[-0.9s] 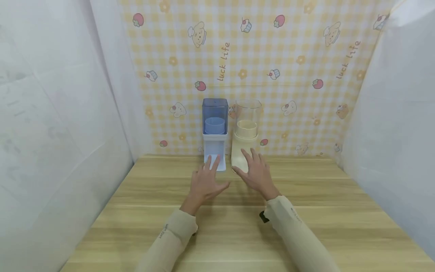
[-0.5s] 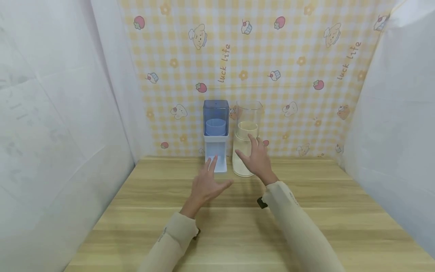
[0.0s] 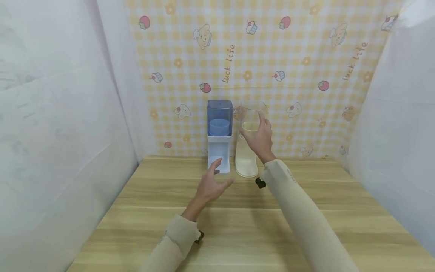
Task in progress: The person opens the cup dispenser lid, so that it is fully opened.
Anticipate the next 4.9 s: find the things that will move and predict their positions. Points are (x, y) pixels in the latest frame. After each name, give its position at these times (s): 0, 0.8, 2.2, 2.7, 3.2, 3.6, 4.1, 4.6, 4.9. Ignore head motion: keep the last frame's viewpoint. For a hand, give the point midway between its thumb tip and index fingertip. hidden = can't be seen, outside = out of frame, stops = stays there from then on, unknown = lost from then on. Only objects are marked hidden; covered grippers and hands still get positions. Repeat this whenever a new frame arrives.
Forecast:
cream cup dispenser stand: (247, 147) (247, 146) (247, 151) (247, 155) (247, 162) (247, 169) (248, 176) (247, 186) (248, 191)
clear plastic dispenser lid: (253, 120) (252, 120) (253, 124) (254, 128) (254, 133) (254, 139) (254, 145) (254, 153) (255, 157)
left hand: (225, 169) (224, 175) (222, 179) (224, 180) (229, 181) stops
right hand: (248, 119) (248, 112) (251, 116) (253, 121) (255, 127) (257, 132) (261, 140) (263, 146) (263, 148)

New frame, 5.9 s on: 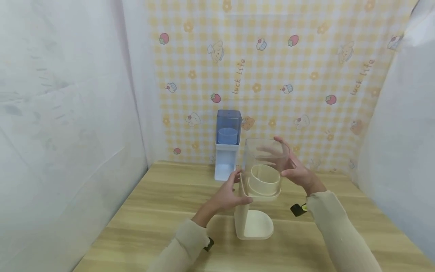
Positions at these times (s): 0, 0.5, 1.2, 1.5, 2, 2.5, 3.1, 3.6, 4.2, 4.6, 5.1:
right hand: (274, 154) (271, 154) (271, 159) (270, 158) (268, 158) stops

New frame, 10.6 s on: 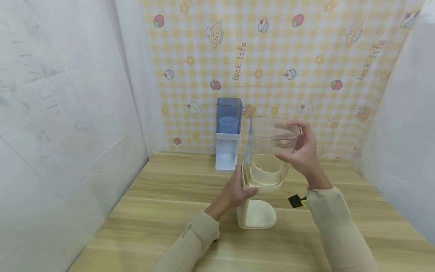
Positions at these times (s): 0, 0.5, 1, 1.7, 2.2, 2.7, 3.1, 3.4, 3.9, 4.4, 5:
clear plastic dispenser lid: (273, 148) (283, 145) (302, 140) (320, 145) (324, 154) (319, 163) (317, 169) (316, 173) (319, 180) (321, 183) (320, 187)
right hand: (280, 137) (295, 133) (317, 129) (338, 138) (342, 147) (330, 159) (329, 167) (330, 171) (329, 177) (330, 181) (327, 186)

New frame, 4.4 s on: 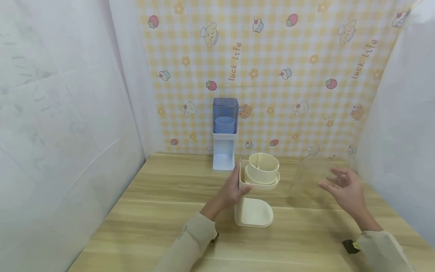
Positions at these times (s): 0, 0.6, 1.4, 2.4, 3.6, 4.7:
cream cup dispenser stand: (257, 187) (258, 187) (260, 183) (263, 179) (265, 173) (267, 168)
clear plastic dispenser lid: (317, 181) (316, 186) (314, 190) (314, 189) (313, 185) (305, 179)
left hand: (244, 171) (245, 168) (244, 163) (250, 163) (263, 157) (264, 155)
right hand: (326, 179) (323, 184) (325, 186) (324, 188) (318, 185) (310, 174)

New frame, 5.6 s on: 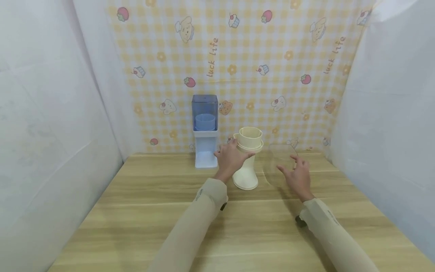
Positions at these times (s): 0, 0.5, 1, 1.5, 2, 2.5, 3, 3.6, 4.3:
cream cup dispenser stand: (247, 158) (247, 155) (248, 153) (248, 149) (249, 148) (248, 146) stops
clear plastic dispenser lid: (280, 166) (279, 163) (277, 160) (275, 156) (274, 154) (272, 152) (273, 150) (272, 148) (270, 148)
left hand: (244, 146) (244, 143) (245, 142) (245, 139) (245, 137) (245, 135) (244, 133) stops
right hand: (284, 162) (282, 160) (279, 156) (279, 153) (278, 150) (277, 149) stops

